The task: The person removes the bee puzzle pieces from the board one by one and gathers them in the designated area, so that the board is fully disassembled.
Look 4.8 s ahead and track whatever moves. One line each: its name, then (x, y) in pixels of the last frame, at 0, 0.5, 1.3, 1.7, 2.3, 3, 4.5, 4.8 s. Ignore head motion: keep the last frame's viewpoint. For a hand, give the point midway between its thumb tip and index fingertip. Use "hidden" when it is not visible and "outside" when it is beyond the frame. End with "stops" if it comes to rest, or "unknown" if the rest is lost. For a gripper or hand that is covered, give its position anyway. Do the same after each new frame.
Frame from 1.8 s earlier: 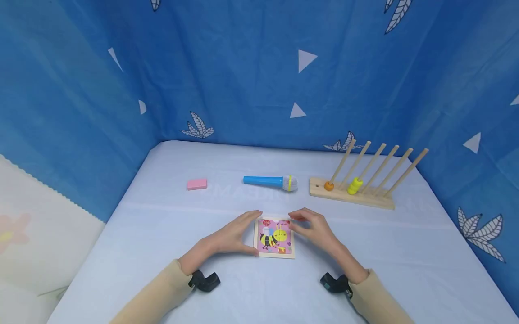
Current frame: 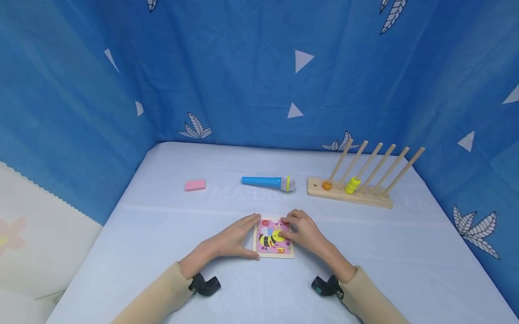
pink corner puzzle piece with dark pink mark: (285, 226) (284, 227) (284, 227) (284, 227) (283, 226) (283, 226) (291, 218) (324, 212)
right hand: (279, 229) (279, 230) (280, 229) (280, 231) (280, 231) (281, 231) (290, 221) (325, 215)

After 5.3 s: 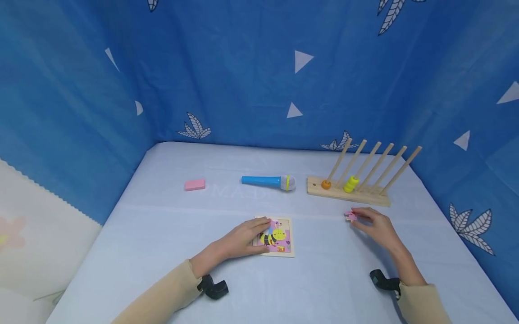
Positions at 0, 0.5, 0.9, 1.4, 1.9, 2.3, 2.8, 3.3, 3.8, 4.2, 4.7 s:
yellow and pink bee face puzzle piece: (283, 236) (283, 236) (283, 236) (283, 236) (282, 236) (282, 236) (282, 235) (281, 235) (281, 236) (295, 230) (340, 233)
right hand: (353, 217) (356, 221) (325, 207) (284, 234) (284, 237) (284, 237) (284, 239) (284, 239) (283, 238) (298, 233) (343, 235)

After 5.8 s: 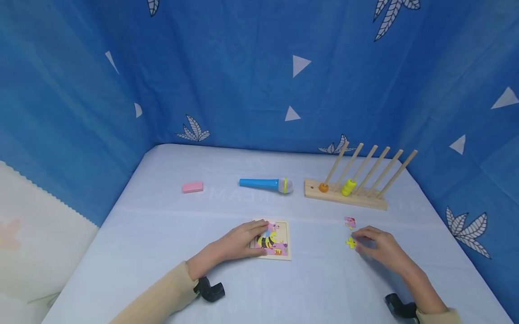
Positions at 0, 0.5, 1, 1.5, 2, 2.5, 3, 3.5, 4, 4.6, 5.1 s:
pink corner puzzle piece with orange honey pot: (281, 250) (281, 250) (281, 250) (279, 250) (280, 250) (280, 249) (325, 252) (360, 264) stops
right hand: (355, 242) (295, 236) (280, 247) (280, 249) (279, 251) (279, 249) (323, 254) (357, 266) (354, 260) (280, 227) (275, 228)

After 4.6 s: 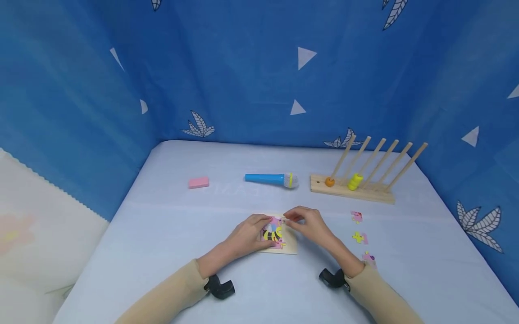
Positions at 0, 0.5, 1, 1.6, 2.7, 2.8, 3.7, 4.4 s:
pink edge puzzle piece with wing tip: (277, 221) (276, 221) (276, 221) (276, 220) (325, 200) (331, 200) (338, 212) (338, 212)
right hand: (285, 222) (281, 223) (280, 223) (281, 224) (333, 203) (339, 204) (345, 214) (278, 226)

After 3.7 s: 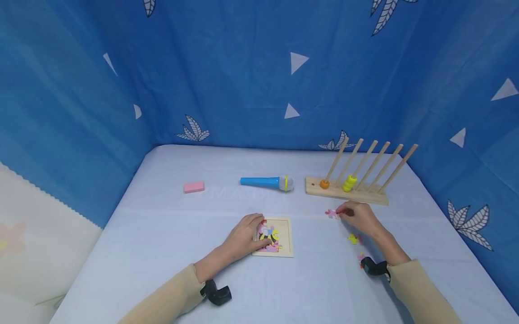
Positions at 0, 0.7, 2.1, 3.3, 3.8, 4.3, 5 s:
striped bee body puzzle piece with blue wing: (272, 234) (272, 234) (272, 235) (333, 233) stops
right hand: (340, 215) (274, 228) (270, 236) (334, 234) (300, 237) (274, 249) (271, 251)

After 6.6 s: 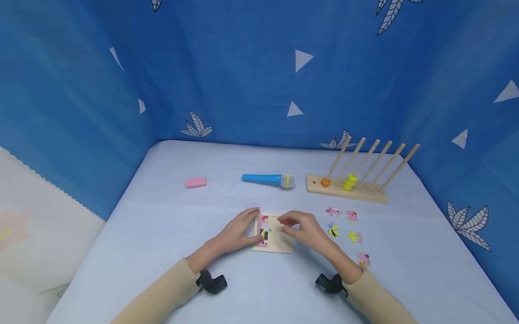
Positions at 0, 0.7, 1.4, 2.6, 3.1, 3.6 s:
pink corner puzzle piece with red flower: (264, 221) (263, 220) (263, 220) (310, 206) stops
right hand: (280, 227) (264, 225) (264, 224) (314, 207) (312, 207) (275, 223)

